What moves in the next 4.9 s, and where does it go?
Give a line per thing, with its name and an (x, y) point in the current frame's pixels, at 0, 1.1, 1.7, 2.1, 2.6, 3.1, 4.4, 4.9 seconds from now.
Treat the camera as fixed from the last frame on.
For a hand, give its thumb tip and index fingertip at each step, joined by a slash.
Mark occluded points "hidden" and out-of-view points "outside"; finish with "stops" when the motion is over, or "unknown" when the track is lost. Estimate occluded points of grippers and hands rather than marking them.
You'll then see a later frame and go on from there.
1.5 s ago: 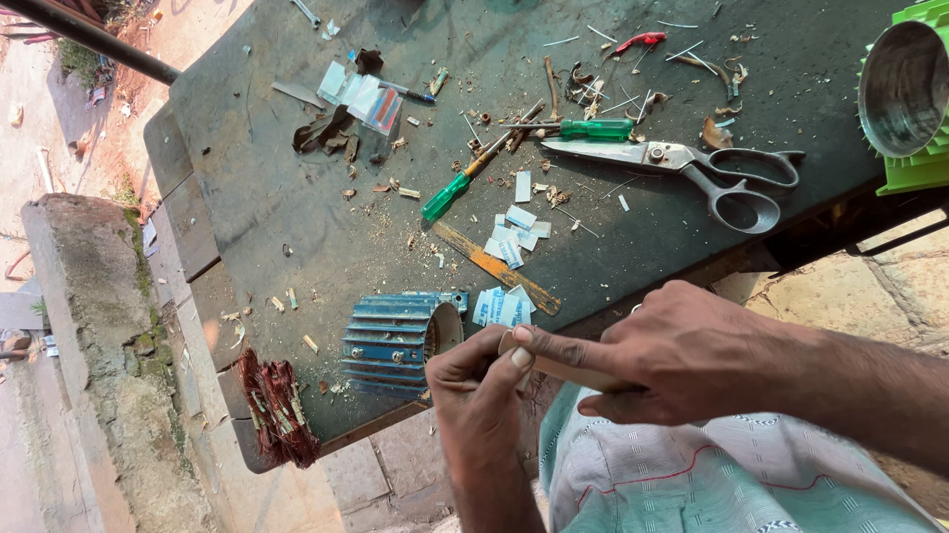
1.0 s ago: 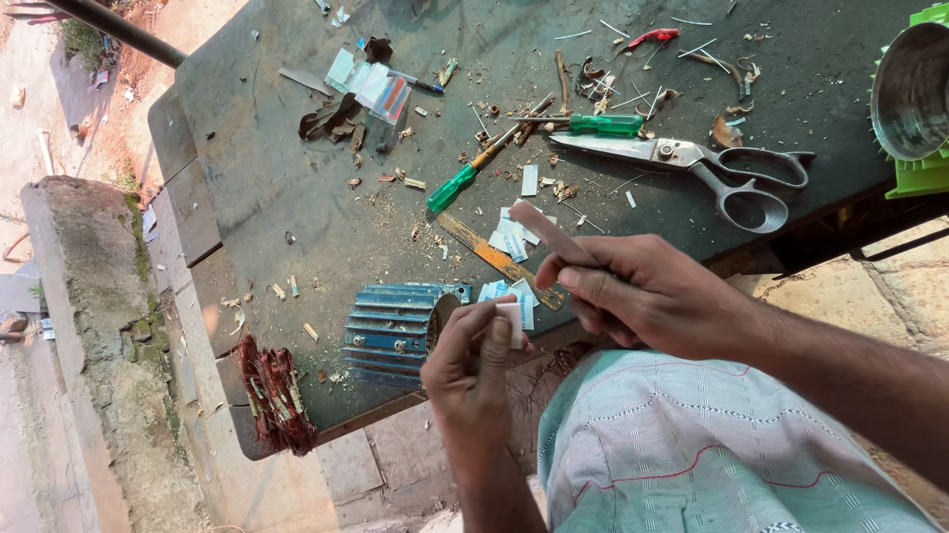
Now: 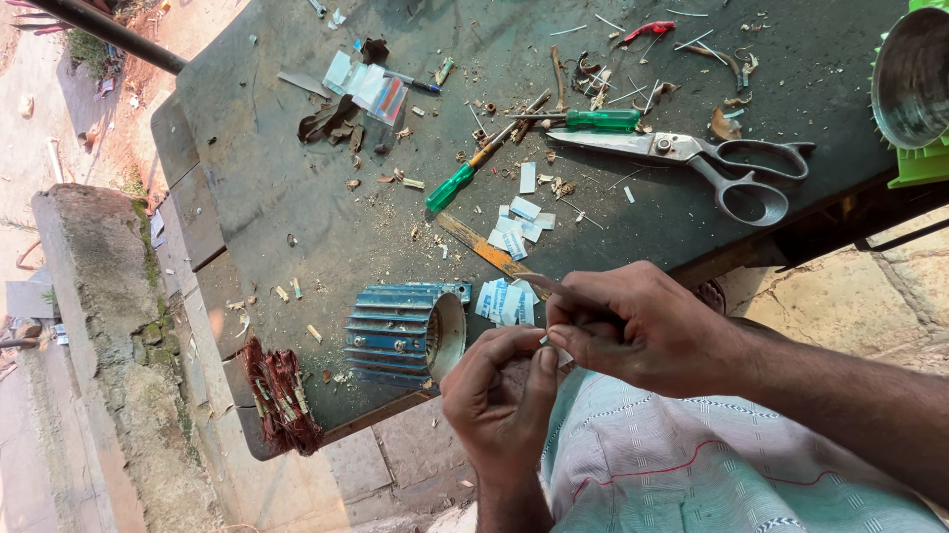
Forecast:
flat steel knife blade: (581, 303) (572, 306) (546, 314) (528, 326) (532, 337) (503, 322) (557, 299) (545, 330)
small white insulation paper piece: (544, 341) (547, 379) (543, 349) (540, 365) (490, 340) hidden (507, 341) (502, 350)
left hand: (547, 349)/(538, 333) (520, 361)/(527, 352) (523, 345)/(521, 346) (520, 355)/(514, 354) (474, 343)/(479, 344) (507, 355)/(500, 350) (494, 334)/(490, 315) (503, 354)/(486, 323)
right hand: (558, 347)/(567, 336) (543, 355)/(549, 365) (546, 317)/(537, 325) (542, 336)/(544, 340) (550, 344)/(524, 367) (511, 343)/(519, 330) (528, 328)/(533, 337) (527, 363)/(544, 345)

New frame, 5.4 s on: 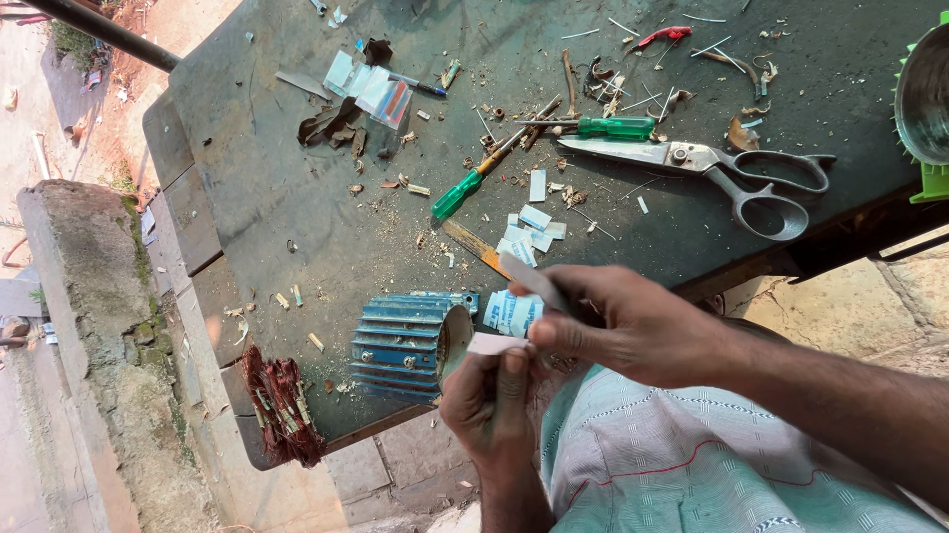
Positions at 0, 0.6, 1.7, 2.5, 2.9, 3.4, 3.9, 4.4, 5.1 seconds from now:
flat steel knife blade: (560, 301) (550, 370) (572, 342) (588, 366) (587, 376) (588, 378) (582, 388) (586, 397) (582, 310)
small white insulation paper piece: (498, 345) (492, 375) (505, 339) (521, 346) (523, 355) (524, 356) (515, 360) (506, 366) (533, 353)
left hand: (517, 355)/(526, 352) (503, 396)/(521, 396) (518, 341)/(521, 328) (544, 376)/(534, 355) (532, 381)/(531, 360) (531, 377)/(531, 362) (533, 383)/(532, 369) (530, 390)/(533, 362) (536, 364)/(523, 351)
right hand: (542, 334)/(519, 307) (531, 398)/(490, 347) (548, 360)/(527, 307) (570, 386)/(529, 339) (577, 389)/(524, 347) (582, 396)/(526, 351) (606, 423)/(518, 349) (611, 416)/(520, 349) (553, 342)/(539, 350)

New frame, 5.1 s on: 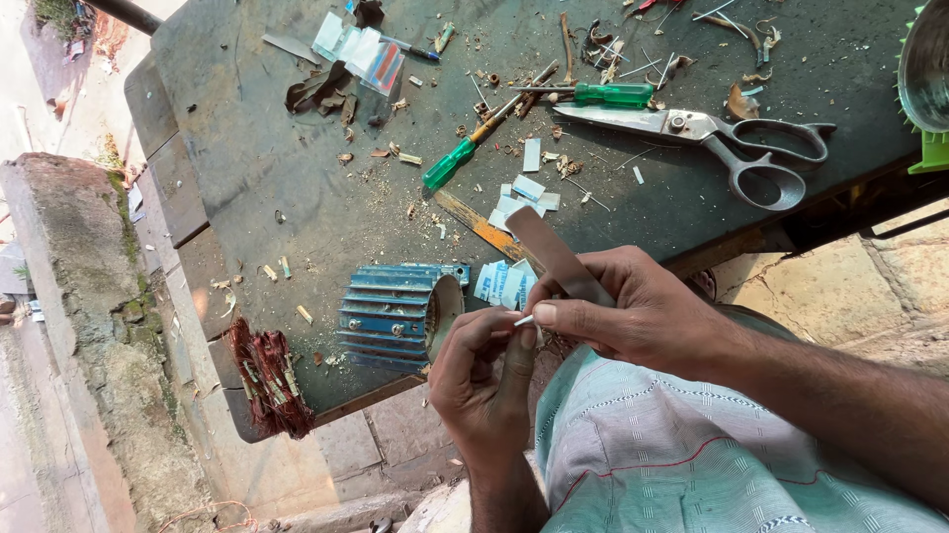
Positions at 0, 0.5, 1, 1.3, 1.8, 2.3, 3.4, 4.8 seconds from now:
flat steel knife blade: (575, 278) (567, 287) (557, 305) (556, 303) (548, 276) (525, 332) (562, 297) (543, 343)
small white insulation paper piece: (525, 321) (533, 328) (541, 351) (540, 356) (527, 354) hidden (510, 338) (491, 348)
left hand: (527, 333)/(514, 320) (537, 337)/(523, 323) (523, 340)/(520, 333) (516, 349)/(521, 337) (510, 348)/(502, 348) (523, 358)/(515, 354) (499, 330)/(490, 309) (499, 363)/(511, 371)
right hand: (545, 310)/(531, 319) (544, 332)/(552, 333) (543, 349)/(556, 335) (546, 351)/(559, 342) (550, 292)/(543, 299) (538, 345)/(539, 343) (532, 332)/(532, 333) (530, 371)/(486, 313)

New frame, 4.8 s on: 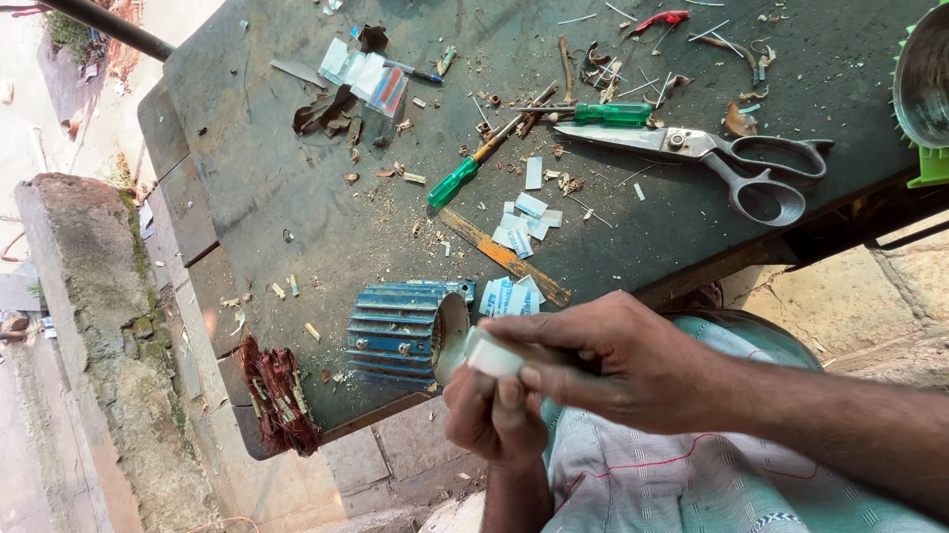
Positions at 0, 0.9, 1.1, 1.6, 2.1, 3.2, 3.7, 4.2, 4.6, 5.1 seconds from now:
flat steel knife blade: (546, 354) (638, 280) (637, 290) (618, 308) (591, 326) (559, 352) (579, 354) (606, 349) (605, 353) (602, 371)
small white insulation paper piece: (494, 360) (508, 303) (513, 300) hidden hidden hidden hidden hidden hidden hidden
small white insulation paper piece with blue print: hidden hidden hidden hidden (496, 296) (508, 330) (526, 336) (546, 331) (549, 335) (533, 339)
left hand: (502, 374)/(514, 381) (496, 265)/(490, 278) (524, 306)/(496, 293) (516, 301)/(504, 302) (502, 298)/(495, 292) (525, 362)/(527, 343) (536, 365)/(537, 345) (549, 357)/(552, 337) (549, 352)/(551, 342) (544, 360)/(546, 345)
right hand: (534, 383)/(489, 324) (610, 242)/(558, 208) (603, 248)/(552, 220) (578, 265)/(536, 239) (556, 299)/(526, 271) (535, 371)/(522, 328) (561, 379)/(531, 334) (598, 374)/(559, 328) (598, 381)/(550, 327) (610, 407)/(539, 319)

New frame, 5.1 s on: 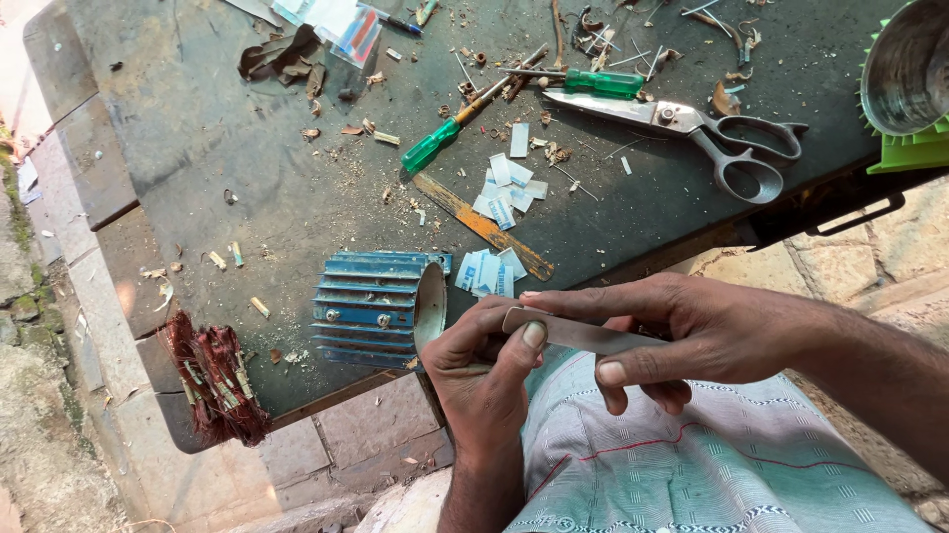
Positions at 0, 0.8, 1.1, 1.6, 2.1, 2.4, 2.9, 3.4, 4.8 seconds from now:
flat steel knife blade: (596, 339) (592, 349) (592, 363) (602, 244) (611, 266) (623, 298) (624, 285) (572, 265) (588, 260)
small white insulation paper piece with blue print: (522, 308) (512, 313) (513, 336) (550, 318) (554, 324) (560, 322) (567, 337) (552, 335) (532, 327)
left hand: (534, 330)/(535, 314) (531, 323)/(533, 313) (537, 358)/(539, 330) (541, 326)/(524, 307) (556, 324)/(543, 314) (564, 326)/(553, 312) (543, 328)/(549, 320) (532, 328)/(525, 323) (518, 317)/(516, 304)
right hand: (608, 373)/(528, 288) (606, 406)/(513, 307) (618, 398)/(524, 315) (586, 280)/(565, 302) (576, 329)/(566, 320) (577, 328)/(585, 311) (584, 336)/(586, 327) (572, 282)/(551, 265) (585, 291)/(583, 285)

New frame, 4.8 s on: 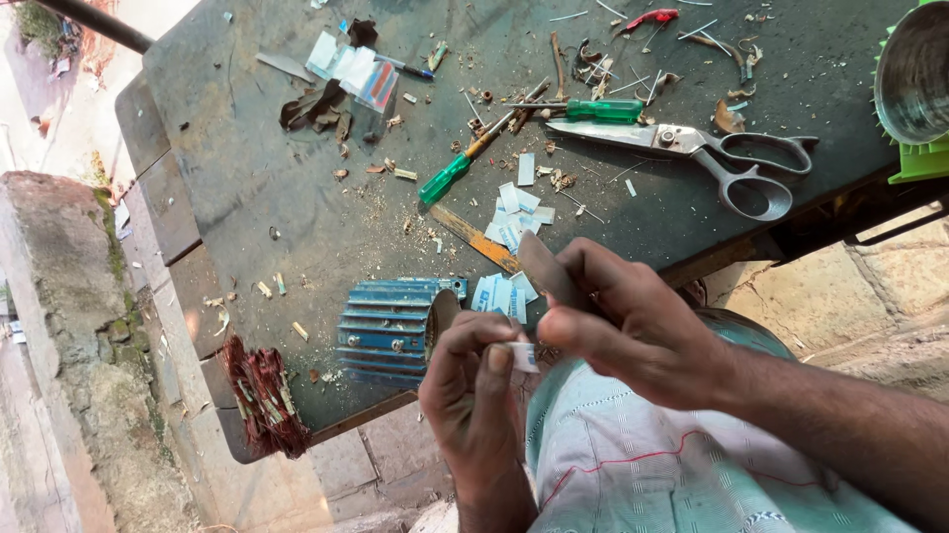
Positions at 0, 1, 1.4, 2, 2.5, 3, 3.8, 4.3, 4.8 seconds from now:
flat steel knife blade: (568, 293) (583, 324) (523, 317) (548, 382) (548, 311) (574, 331) (576, 336) (577, 349) (574, 361)
small white insulation paper piece with blue print: (520, 357) (509, 335) (489, 336) (495, 389) (509, 348) (505, 329) (508, 320) (515, 331) (512, 340)
left hand: (506, 347)/(505, 335) (519, 350)/(538, 361) (499, 349)/(512, 340) (513, 414)/(530, 413) (511, 369)/(529, 361) (521, 334)/(523, 313) (533, 349)/(523, 328) (528, 360)/(525, 340) (524, 361)/(521, 347)
right hand: (560, 324)/(569, 315) (549, 352)/(556, 345) (545, 357)/(499, 282) (538, 397)/(485, 374) (556, 341)/(525, 286) (548, 348)/(525, 292) (565, 353)/(519, 307) (567, 363)/(520, 322) (585, 379)/(509, 320)

